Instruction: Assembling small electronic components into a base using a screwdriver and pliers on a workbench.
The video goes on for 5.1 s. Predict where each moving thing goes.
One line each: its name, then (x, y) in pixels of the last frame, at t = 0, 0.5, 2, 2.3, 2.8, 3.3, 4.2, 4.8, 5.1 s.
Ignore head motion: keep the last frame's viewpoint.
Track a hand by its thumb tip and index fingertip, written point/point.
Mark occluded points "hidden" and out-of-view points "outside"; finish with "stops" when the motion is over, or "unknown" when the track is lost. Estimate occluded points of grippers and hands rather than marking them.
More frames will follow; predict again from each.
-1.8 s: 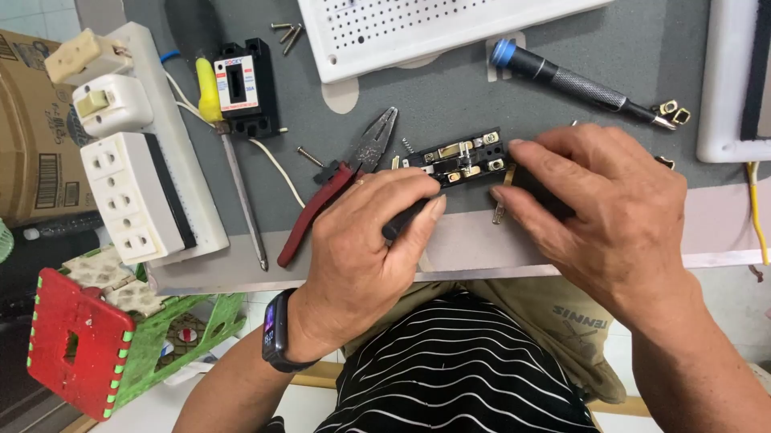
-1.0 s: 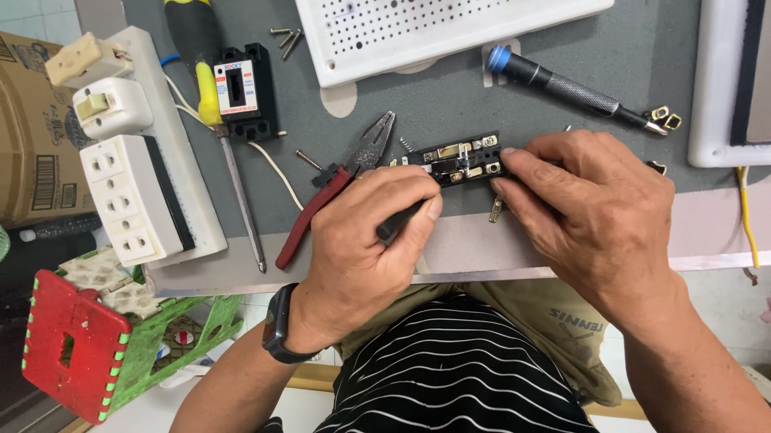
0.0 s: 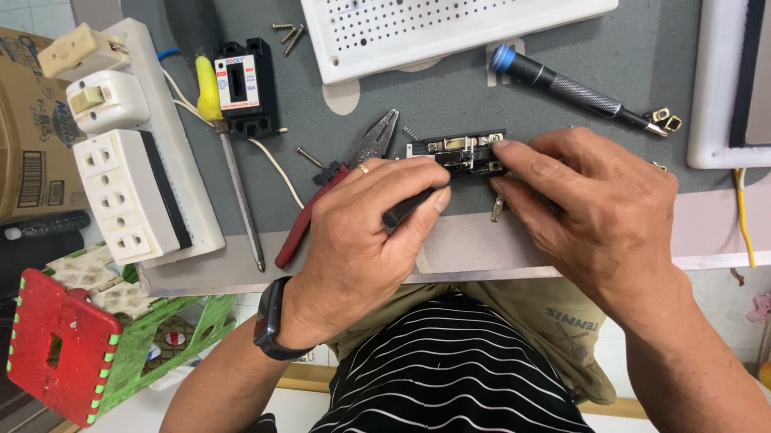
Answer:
small black screwdriver: (420, 198) (419, 200) (453, 195) (434, 194) (437, 198) (524, 228) (531, 174) (516, 174) (509, 176)
left hand: (443, 191)/(447, 182) (444, 196)/(446, 176) (482, 196)/(484, 175) (462, 193)/(461, 178) (466, 195)/(455, 190) (525, 230)/(479, 235) (443, 178)/(438, 154) (447, 175)/(435, 168) (437, 164)/(440, 165)
right hand: (497, 166)/(501, 148) (495, 173)/(496, 161) (494, 176)/(500, 154) (496, 177)/(503, 154) (494, 201)/(511, 163) (521, 244)/(519, 204) (548, 172)/(545, 161) (527, 182)/(519, 162) (521, 186)/(516, 165)

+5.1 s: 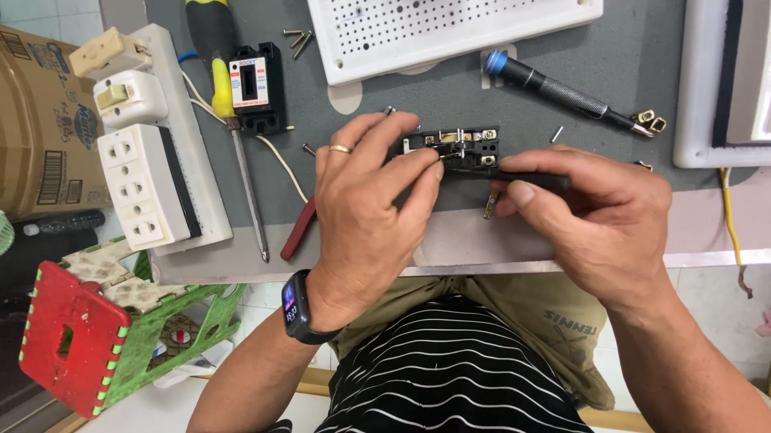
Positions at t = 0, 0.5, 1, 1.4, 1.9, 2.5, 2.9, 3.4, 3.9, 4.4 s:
small black screwdriver: (500, 174) (517, 170) (523, 174) (516, 167) (517, 158) (575, 184) (619, 200) (614, 186) (599, 174) (626, 183)
short brass contact piece: hidden (453, 156) (457, 160) (457, 160) (457, 160) (457, 160) (457, 160) (468, 218) (467, 202) (461, 189)
left hand: (432, 161)/(434, 162) (428, 160)/(441, 171) (442, 171)/(438, 155) (437, 178)/(433, 159) (449, 177)/(433, 162) (418, 209)/(409, 222) (414, 227)/(441, 209) (449, 224)/(442, 219) (424, 209)/(430, 222) (435, 200)/(436, 227)
right hand: (511, 184)/(506, 164) (530, 173)/(524, 157) (539, 178)/(533, 166) (531, 169)/(524, 160) (534, 154)/(516, 148) (589, 174)/(587, 169) (636, 201)/(629, 188) (633, 180)/(621, 168) (622, 168)/(605, 167) (629, 166)/(596, 183)

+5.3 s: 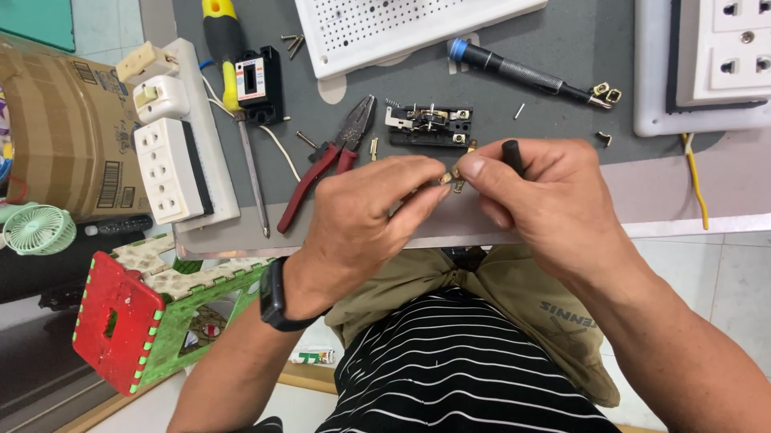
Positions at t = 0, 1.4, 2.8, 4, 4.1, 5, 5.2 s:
black open circuit breaker base: (429, 125) (437, 120) (441, 93) (432, 87) (432, 85) (439, 119) (439, 118)
small black screwdriver: (512, 158) (519, 136) (514, 122) (548, 99) (532, 101) (504, 121) (509, 118)
short brass contact piece: (448, 177) (449, 137) (448, 110) hidden hidden hidden hidden
left hand: (445, 186)/(441, 173) (427, 131)/(410, 175) (439, 94)/(424, 116) (404, 86)/(415, 79) (399, 75)/(416, 48) (409, 120)/(416, 98) (403, 121)/(412, 99)
right hand: (462, 160)/(463, 193) (498, 147)/(470, 131) (493, 136)/(471, 80) (558, 82)/(563, 87) (541, 85)/(548, 91) (487, 101)/(498, 118) (492, 97)/(499, 119)

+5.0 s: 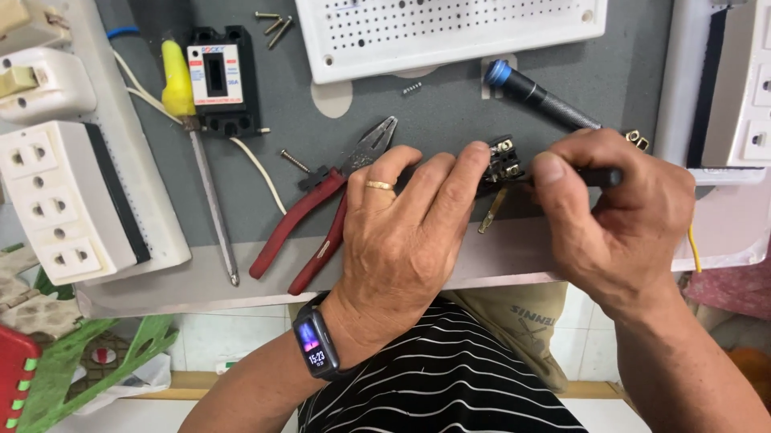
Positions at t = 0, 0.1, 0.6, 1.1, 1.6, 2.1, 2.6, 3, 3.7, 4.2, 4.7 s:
black open circuit breaker base: (488, 165) (489, 165) (481, 181) stops
small black screwdriver: (566, 178) (569, 174) (624, 320) (665, 430) (578, 294) (509, 299) (724, 352) (753, 345) (608, 301) (556, 309) (501, 287)
long brass contact strip: (493, 209) (493, 209) (493, 209) (493, 209) (458, 255) (561, 281) (657, 306) (692, 270) (553, 258) (498, 268) (447, 257)
square brass terminal clamp: (631, 136) (631, 136) (631, 136) (631, 136) (631, 136) (631, 136) (631, 136) hidden hidden (400, 251) (404, 253)
left hand: (465, 171)/(480, 146) (459, 172)/(476, 148) (456, 223)/(464, 187) (491, 264)/(468, 253) (450, 278)/(429, 291) (490, 340)/(474, 323) (610, 184)/(616, 168) (583, 117)/(608, 120) (436, 271)/(445, 256) (392, 257)/(384, 277) (401, 264)/(398, 253)
right hand: (550, 153)/(554, 171) (552, 149)/(552, 171) (568, 298)/(540, 299) outside (530, 282)/(542, 238) (485, 299)/(470, 286) (656, 318)/(662, 315) (708, 288)/(727, 289) (572, 285)/(577, 270) (518, 287)/(519, 277) (479, 265)/(472, 257)

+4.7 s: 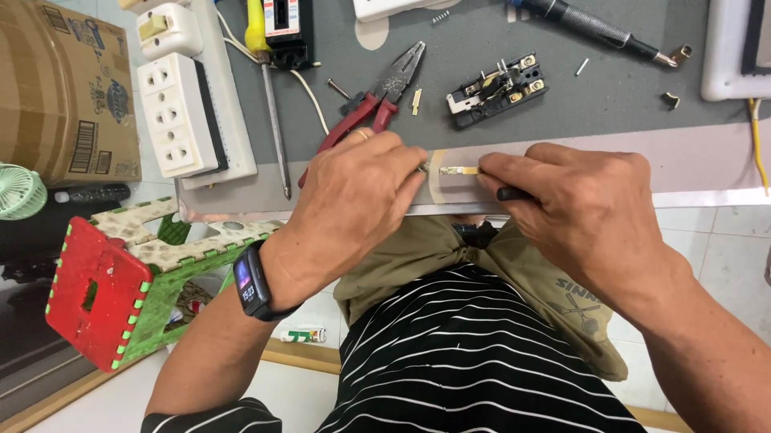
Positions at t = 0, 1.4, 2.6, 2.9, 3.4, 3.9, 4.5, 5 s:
small black screwdriver: (513, 194) (547, 188) (524, 189) (518, 194) (529, 199) (542, 207) (560, 207) (609, 182)
long brass contact strip: (465, 171) (502, 160) (475, 167) (474, 171) (472, 181) (481, 179) (489, 186) (499, 181)
square brass terminal clamp: (424, 166) (436, 154) (442, 171) (446, 172) (457, 184) (458, 181) (465, 185) (468, 179)
left hand: (421, 176)/(419, 166) (432, 174)/(431, 127) (437, 178)/(445, 161) (442, 179)/(449, 164) (463, 191)/(467, 173) (465, 187)/(471, 168) (472, 192)/(479, 171) (473, 194)/(484, 174)
right hand: (492, 172)/(485, 165) (519, 164)/(520, 161) (521, 173)/(497, 170) (534, 185)/(494, 177) (486, 189)/(483, 176) (493, 182)/(495, 181) (503, 195)/(492, 172) (539, 172)/(491, 176)

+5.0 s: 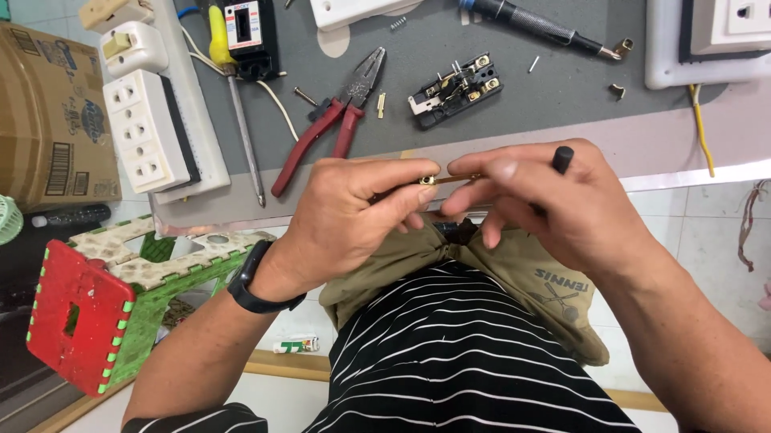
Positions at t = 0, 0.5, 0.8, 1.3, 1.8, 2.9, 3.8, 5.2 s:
small black screwdriver: (554, 174) (543, 170) (536, 164) (511, 162) (522, 97) (510, 85) (618, 82) (510, 112)
long brass contact strip: (454, 179) (452, 177) (451, 174) (443, 163) (445, 114) (442, 114) (452, 103) (448, 98)
square brass terminal clamp: (426, 179) (426, 184) (428, 177) (426, 165) (432, 119) hidden hidden hidden
left hand: (431, 193)/(441, 174) (428, 188)/(436, 177) (429, 180)/(436, 167) (423, 171)/(431, 158) (427, 123)/(429, 110) (424, 119)/(423, 120) (423, 113)/(423, 116) (415, 105)/(417, 106)
right hand: (489, 169)/(449, 175) (470, 161)/(467, 185) (468, 158)/(467, 189) (458, 152)/(460, 171) (462, 102)/(463, 119) (449, 100)/(463, 119) (600, 45)/(565, 49) (479, 108)/(479, 95)

